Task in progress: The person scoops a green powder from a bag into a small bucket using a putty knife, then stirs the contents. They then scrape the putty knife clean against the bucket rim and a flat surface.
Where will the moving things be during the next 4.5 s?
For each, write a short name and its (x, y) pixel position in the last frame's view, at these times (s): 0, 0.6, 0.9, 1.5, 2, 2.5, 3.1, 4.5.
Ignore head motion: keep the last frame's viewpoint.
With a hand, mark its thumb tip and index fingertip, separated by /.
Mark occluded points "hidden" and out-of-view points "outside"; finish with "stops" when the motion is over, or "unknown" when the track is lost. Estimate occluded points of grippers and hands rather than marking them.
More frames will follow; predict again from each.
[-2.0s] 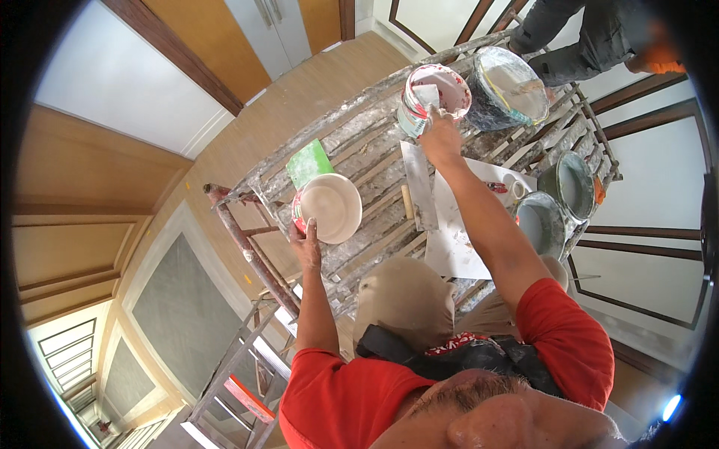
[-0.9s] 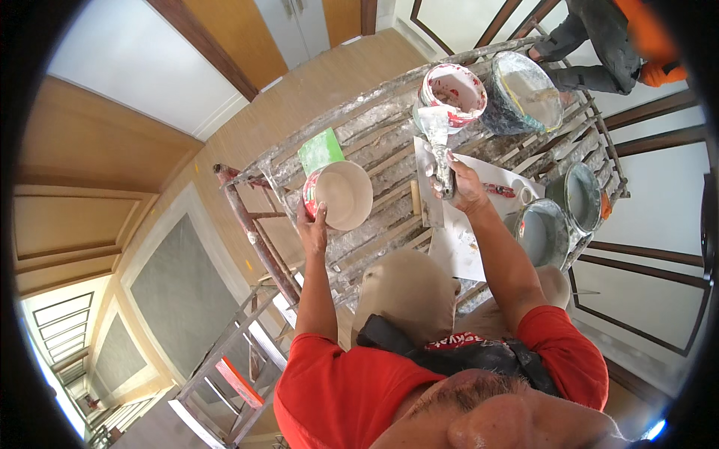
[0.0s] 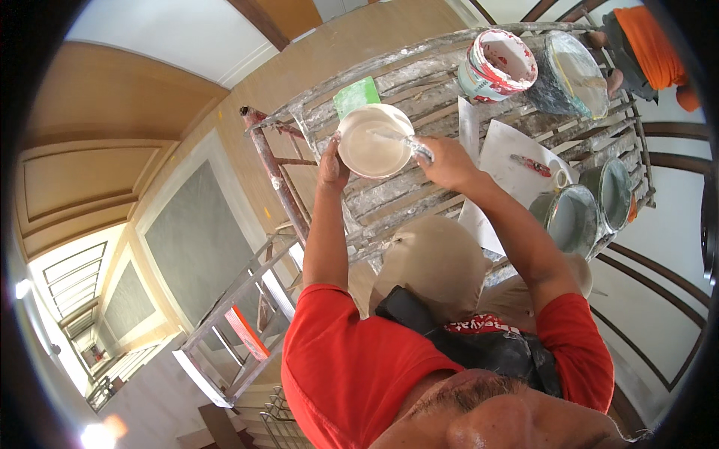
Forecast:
small red-labelled plastic tub: (375, 141) (376, 159) (381, 158) (393, 159) (401, 157) (403, 156) (403, 158) (397, 160)
metal putty knife: (402, 139) (407, 140) (404, 134) (420, 135) (441, 152) (439, 178) (428, 133) (433, 145)
left hand: (336, 134)/(352, 130) (372, 129)/(367, 132) (390, 126)/(377, 122) (398, 138)/(392, 129) (402, 136)/(395, 125) (405, 134)/(399, 124) (413, 135)/(405, 126) (390, 146)/(378, 135)
right hand: (417, 158)/(415, 142) (443, 149)/(422, 137) (440, 139)/(414, 130) (453, 156)/(438, 136) (455, 170)/(452, 149) (452, 184)/(450, 167) (456, 162)/(437, 141) (444, 169)/(436, 145)

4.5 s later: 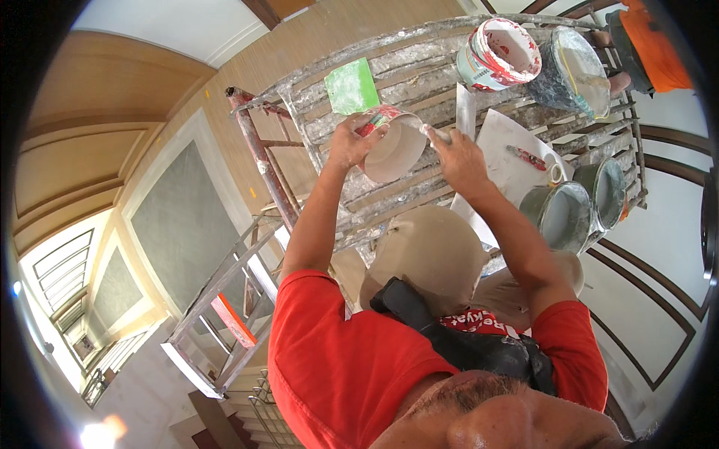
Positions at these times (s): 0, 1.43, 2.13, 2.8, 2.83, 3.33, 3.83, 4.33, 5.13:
small red-labelled plastic tub: (390, 145) (376, 134) (359, 137) (346, 148) (348, 147) (349, 139) (358, 141) (341, 144) (357, 137)
metal putty knife: (429, 131) (400, 183) (403, 159) (377, 167) (377, 168) (413, 173) (401, 171) (532, 74) (446, 114)
left hand: (383, 130)/(371, 118) (365, 152)/(352, 132) (340, 157)/(322, 145) (309, 149)/(316, 147) (310, 148)/(317, 146) (322, 141)/(319, 135) (342, 143)/(330, 127) (314, 139)/(309, 137) (342, 133)/(325, 121)
right hand: (439, 157)/(431, 132) (410, 186)/(413, 180) (425, 164)/(420, 179) (398, 187)/(394, 165) (398, 188)/(392, 168) (428, 194)/(429, 178) (407, 176)/(414, 179) (524, 102)/(526, 92) (466, 136)/(467, 118)

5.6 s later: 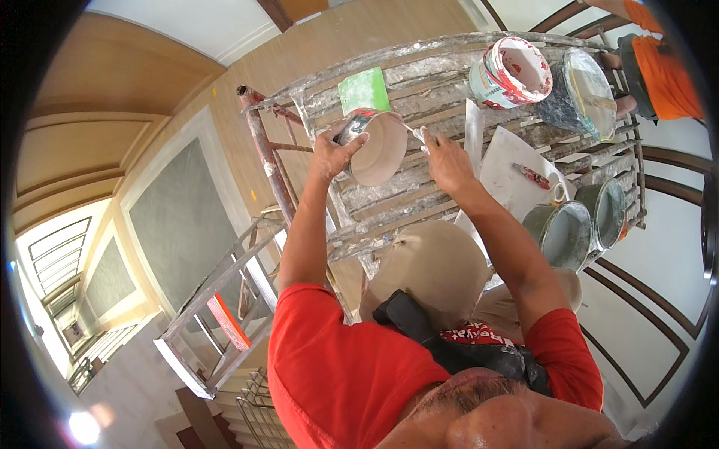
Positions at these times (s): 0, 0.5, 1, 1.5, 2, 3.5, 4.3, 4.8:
metal putty knife: (416, 134) (422, 148) (425, 148) (424, 154) (417, 165) (420, 144) (395, 194) (402, 181)
left hand: (367, 138)/(352, 122) (369, 140)/(356, 123) (370, 143)/(356, 125) (372, 152)/(357, 133) (366, 155)/(352, 136) (363, 144)/(345, 126) (367, 160)/(348, 139) (364, 166)/(345, 145)
right hand: (427, 155)/(426, 135) (425, 166)/(429, 152) (432, 172)/(433, 160) (428, 172)/(430, 161) (419, 180)/(423, 168) (424, 161)/(429, 142) (409, 200)/(412, 188) (409, 189)/(411, 179)

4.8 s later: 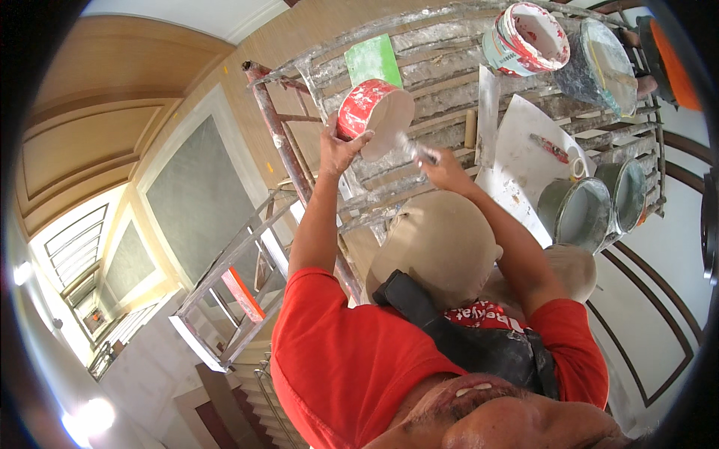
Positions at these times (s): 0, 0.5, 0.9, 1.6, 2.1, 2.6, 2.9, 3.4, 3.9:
metal putty knife: (415, 149) (391, 171) (417, 134) (428, 128) (395, 165) (400, 163) (427, 126) (419, 141) (417, 126)
left hand: (373, 134)/(354, 113) (368, 136)/(350, 119) (365, 147)/(331, 122) (373, 109)/(343, 89) (373, 127)/(350, 101) (376, 126)/(353, 100) (375, 123)/(353, 99) (372, 128)/(351, 104) (337, 128)/(321, 113)
right hand: (421, 158)/(424, 148) (404, 167)/(399, 176) (428, 153)/(430, 144) (431, 140)/(433, 120) (408, 167)/(407, 164) (409, 165)/(409, 155) (430, 146)/(432, 130) (415, 156)/(422, 145) (431, 143)/(426, 142)

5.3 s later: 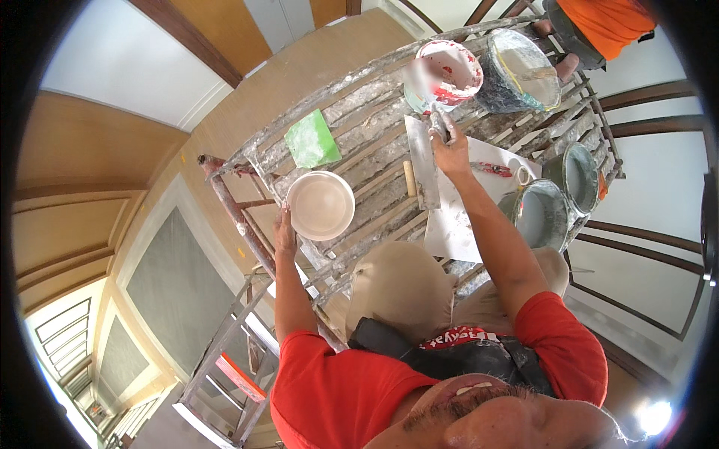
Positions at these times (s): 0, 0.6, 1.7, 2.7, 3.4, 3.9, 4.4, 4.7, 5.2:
metal putty knife: (431, 101) (489, 106) (459, 85) (483, 127) (365, 159) (404, 158) (425, 159) (425, 174) (433, 193)
red and white putty bucket: (446, 76) (446, 76) (428, 73) (434, 72) stops
steel trowel with wooden handle: (420, 165) (420, 165) (420, 165) (420, 165) (419, 154) (439, 160) (447, 167) (469, 184) (462, 213)
left hand: (286, 207)/(292, 203) (303, 183)/(279, 183) (392, 69)/(398, 68) (412, 93)/(414, 96) (379, 182)/(374, 178) (426, 177)/(419, 174) (441, 187)/(438, 181) (423, 187)/(426, 190) (431, 183)/(436, 188)
right hand: (431, 131)/(437, 114) (481, 121)/(480, 114) (466, 109)/(469, 89) (486, 137)/(479, 129) (415, 193)/(412, 164) (453, 185)/(458, 161) (440, 176)/(447, 170) (461, 184)/(460, 184) (444, 233)/(456, 215)

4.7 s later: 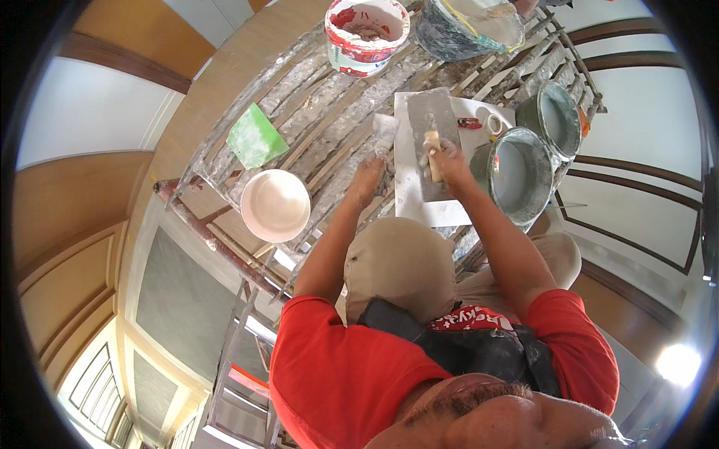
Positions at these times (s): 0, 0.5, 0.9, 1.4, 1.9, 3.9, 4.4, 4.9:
metal putty knife: (383, 143) (397, 161) (393, 156) stops
steel trowel with wooden handle: (434, 145) (432, 177) (427, 167) (428, 180) (428, 181) (422, 176) (422, 184) (429, 167)
right hand: (424, 147)/(424, 146) (415, 203)/(425, 180) (420, 194)/(421, 176) (420, 206)/(422, 188) (414, 214)/(419, 194) (412, 208)/(412, 189) (412, 213)/(411, 194) (414, 201)/(418, 180)

